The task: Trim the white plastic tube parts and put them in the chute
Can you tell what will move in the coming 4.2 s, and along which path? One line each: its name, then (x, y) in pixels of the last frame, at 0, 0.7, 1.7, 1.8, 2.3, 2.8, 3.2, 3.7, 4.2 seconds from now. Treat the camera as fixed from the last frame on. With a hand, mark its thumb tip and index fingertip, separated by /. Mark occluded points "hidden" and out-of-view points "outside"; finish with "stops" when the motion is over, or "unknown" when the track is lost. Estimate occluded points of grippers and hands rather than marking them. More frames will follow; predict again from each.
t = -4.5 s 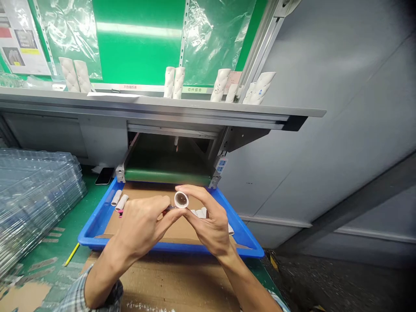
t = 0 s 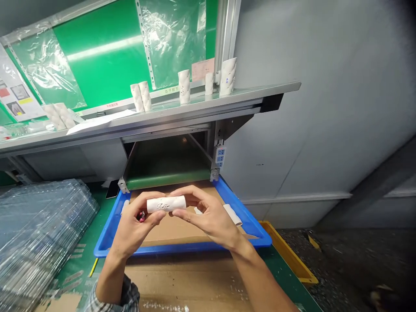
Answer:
pink-handled trimming knife: (141, 216) (140, 214) (138, 219) (140, 218) (139, 216) (129, 218) (129, 220) (129, 218) (139, 218)
left hand: (165, 209)/(164, 197) (161, 208)/(164, 196) (161, 211)/(162, 200) (162, 210)/(163, 199) (159, 209)/(160, 197) (161, 213)/(160, 198) (162, 214)/(160, 199) (162, 213)/(160, 197) (153, 205)/(160, 198)
right hand: (169, 211)/(170, 196) (173, 200)/(163, 191) (171, 205)/(162, 196) (167, 208)/(162, 196) (166, 208)/(163, 197) (170, 209)/(164, 202) (170, 210)/(163, 203) (172, 212)/(165, 203) (165, 214)/(160, 204)

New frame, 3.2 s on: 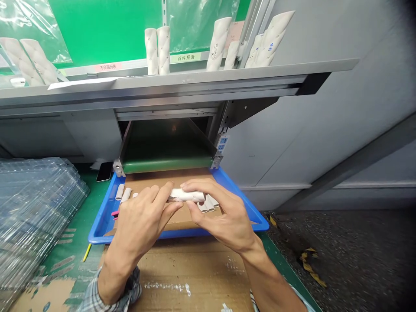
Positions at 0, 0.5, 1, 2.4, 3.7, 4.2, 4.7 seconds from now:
white plastic tube: (186, 196) (187, 197) (179, 197) (181, 210) (181, 206) stops
pink-handled trimming knife: (136, 208) (138, 207) (151, 207) (137, 215) (139, 217) stops
left hand: (179, 202)/(172, 185) (180, 202)/(173, 183) (170, 192)/(176, 185) (183, 217)/(163, 218) (180, 214)/(163, 221) (184, 215)/(166, 221) (181, 215)/(170, 219)
right hand: (188, 198)/(184, 191) (192, 200)/(186, 191) (185, 203)/(181, 191) (186, 215)/(165, 202) (184, 208)/(175, 195) (183, 204)/(185, 197) (180, 207)/(183, 197)

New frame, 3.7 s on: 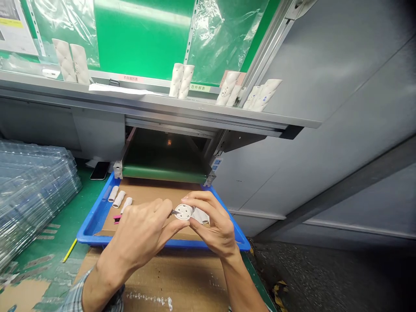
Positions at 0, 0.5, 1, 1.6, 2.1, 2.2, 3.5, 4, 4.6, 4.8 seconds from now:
pink-handled trimming knife: (144, 216) (148, 216) (148, 216) (158, 207) (154, 212) (153, 213) (148, 216) (149, 221) (144, 221) (140, 222)
left hand: (185, 218)/(164, 223) (190, 218)/(168, 224) (187, 218)/(172, 222) (173, 208)/(182, 186) (175, 210)/(187, 197) (174, 210)/(186, 198) (175, 211)/(183, 198) (175, 213)/(182, 200) (172, 211)/(178, 199) (170, 210)/(176, 197)
right hand: (185, 215)/(181, 200) (185, 210)/(190, 204) (183, 212)/(188, 203) (183, 207)/(188, 193) (184, 207)/(185, 193) (184, 207)/(185, 193) (185, 205)/(185, 195) (188, 204)/(185, 197) (186, 203)/(183, 198) (184, 204)/(182, 197)

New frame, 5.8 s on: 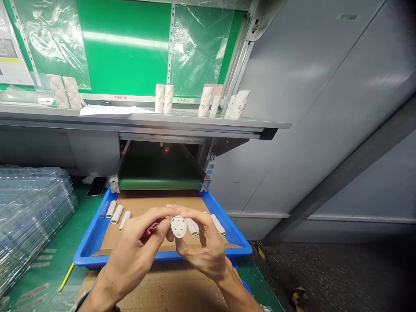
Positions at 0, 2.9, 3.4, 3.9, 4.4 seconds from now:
white plastic tube: (192, 226) (192, 226) (187, 225) (172, 235) (172, 212)
pink-handled trimming knife: (151, 230) (146, 226) (142, 226) (137, 230) (137, 222)
left hand: (169, 221)/(182, 213) (158, 217)/(145, 230) (149, 217)/(146, 227) (152, 227)/(162, 210) (161, 217)/(162, 205)
right hand: (176, 230)/(181, 213) (300, 256)/(283, 243) (181, 226)/(182, 220) (162, 237)/(162, 223) (175, 221)/(175, 203)

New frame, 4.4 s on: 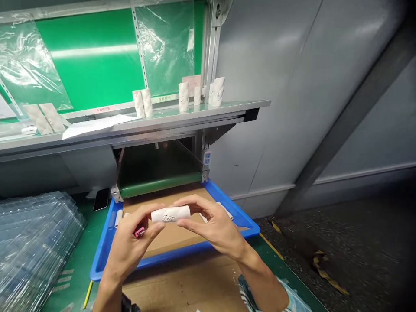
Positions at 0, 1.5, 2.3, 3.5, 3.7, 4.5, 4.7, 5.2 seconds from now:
white plastic tube: (171, 214) (183, 212) (172, 209) (174, 215) (176, 217) (168, 222) (168, 223) (161, 229)
pink-handled trimming knife: (139, 231) (144, 236) (143, 220) (137, 236) (137, 237) (154, 234) (155, 228) (137, 241)
left hand: (162, 221)/(162, 209) (166, 224)/(169, 206) (154, 216)/(156, 222) (176, 224)/(167, 214) (176, 226)/(167, 215) (175, 225)/(169, 215) (168, 224)/(166, 219) (177, 229)/(163, 237)
right hand: (175, 223)/(172, 205) (194, 212)/(176, 206) (186, 213)/(178, 202) (187, 222)/(176, 212) (188, 223)/(177, 213) (173, 226)/(172, 213) (173, 228)/(169, 214) (176, 227)/(170, 216)

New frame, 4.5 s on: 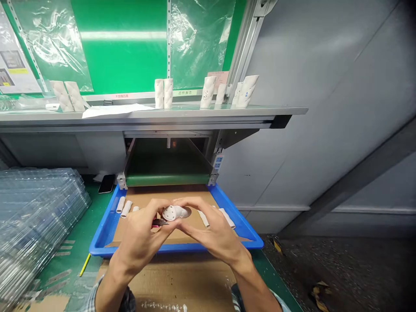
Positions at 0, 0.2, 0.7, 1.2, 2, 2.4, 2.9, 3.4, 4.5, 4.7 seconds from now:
white plastic tube: (176, 212) (177, 214) (178, 217) (177, 217) (177, 216) (178, 218) (178, 218) (179, 219) (180, 217) (186, 212)
pink-handled trimming knife: (156, 223) (159, 217) (139, 226) (140, 229) (142, 229) (142, 228) (141, 229) (143, 230) (152, 225) (153, 224)
left hand: (179, 218)/(173, 208) (172, 216)/(170, 211) (180, 222)/(164, 227) (179, 222)/(163, 231) (177, 222)/(166, 232) (179, 224)/(167, 228) (180, 223)/(166, 231) (179, 224)/(166, 232) (168, 219)/(179, 205) (171, 220)/(175, 195)
right hand: (176, 219)/(176, 206) (175, 221)/(173, 207) (178, 221)/(174, 209) (180, 218)/(175, 209) (179, 223)/(175, 205) (181, 226)/(173, 208) (181, 221)/(174, 207) (179, 221)/(180, 212) (178, 219)/(182, 207) (181, 215)/(187, 206)

